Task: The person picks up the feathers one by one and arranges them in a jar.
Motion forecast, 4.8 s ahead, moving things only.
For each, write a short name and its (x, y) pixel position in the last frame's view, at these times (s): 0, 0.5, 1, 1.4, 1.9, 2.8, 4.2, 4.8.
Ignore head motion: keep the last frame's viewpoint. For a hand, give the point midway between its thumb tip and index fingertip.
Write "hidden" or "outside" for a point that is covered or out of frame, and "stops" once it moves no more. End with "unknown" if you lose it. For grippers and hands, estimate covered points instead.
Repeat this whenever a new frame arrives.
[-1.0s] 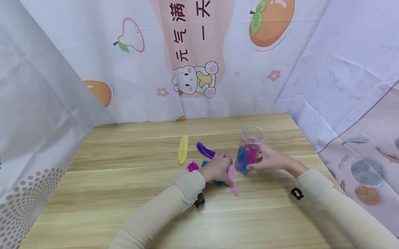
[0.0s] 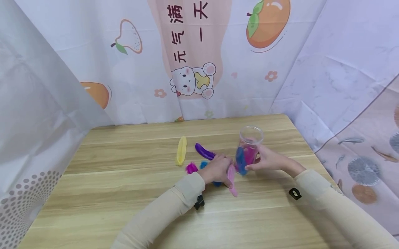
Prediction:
light pink feather: (231, 181) (231, 180) (231, 180) (231, 180) (231, 179) (229, 179) (230, 170) (232, 156)
left hand: (232, 179) (232, 180) (232, 181) (233, 180) (233, 178) (232, 176) (231, 169) (232, 154)

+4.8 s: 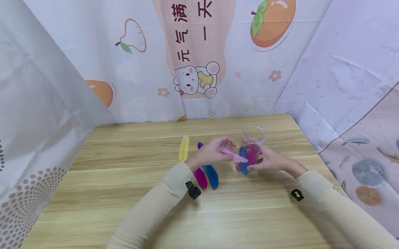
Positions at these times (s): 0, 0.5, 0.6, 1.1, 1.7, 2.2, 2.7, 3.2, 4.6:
light pink feather: (234, 156) (234, 151) (233, 147) (236, 135) (248, 125) (251, 124) (243, 156) stops
purple feather: (201, 146) (201, 146) (201, 146) (201, 146) (201, 146) (201, 146) (201, 146) (201, 146) (208, 151)
left hand: (234, 154) (235, 150) (235, 147) (236, 133) (244, 122) (255, 121) (260, 123) (254, 124) (202, 148)

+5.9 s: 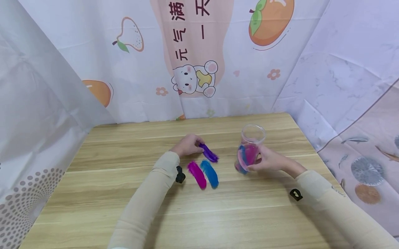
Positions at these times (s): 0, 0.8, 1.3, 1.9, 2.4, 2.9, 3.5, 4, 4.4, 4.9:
purple feather: (208, 153) (210, 148) (213, 140) (218, 136) (227, 131) (236, 123) (245, 116) (249, 125) (245, 158) (245, 158)
left hand: (202, 148) (205, 137) (208, 130) (211, 126) (219, 118) (227, 108) (242, 100) (251, 110) (255, 112) (248, 107)

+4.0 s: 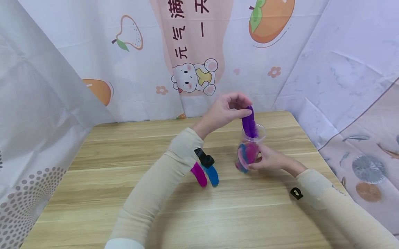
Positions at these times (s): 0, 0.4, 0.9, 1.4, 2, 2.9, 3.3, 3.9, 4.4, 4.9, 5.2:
purple feather: (249, 123) (245, 157) stops
left hand: (251, 108) (255, 110) (248, 105) (234, 121) (219, 147) (213, 175) (211, 177) (211, 176) (207, 179) stops

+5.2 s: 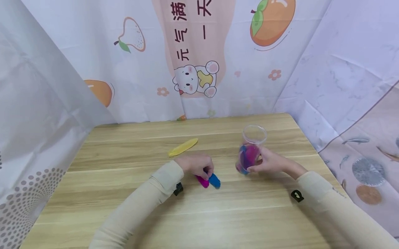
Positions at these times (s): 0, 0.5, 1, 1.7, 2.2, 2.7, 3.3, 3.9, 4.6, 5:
blue feather: (213, 180) (215, 176) (213, 169) (219, 160) (220, 159) (226, 156) (226, 153) (229, 152) (234, 147) (242, 144)
left hand: (206, 181) (212, 172) (213, 171) (217, 162) (220, 161) (224, 157) (224, 155) (227, 153) (233, 148) (240, 143)

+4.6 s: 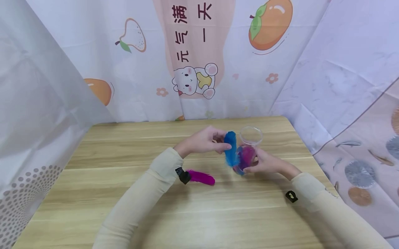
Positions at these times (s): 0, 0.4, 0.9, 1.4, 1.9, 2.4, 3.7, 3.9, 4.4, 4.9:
blue feather: (231, 148) (238, 145) (242, 137) (247, 124) (252, 123) (253, 126) (241, 161) stops
left hand: (230, 149) (236, 144) (242, 135) (249, 122) (253, 120) (255, 124) (243, 125) (237, 127) (224, 141) (210, 155)

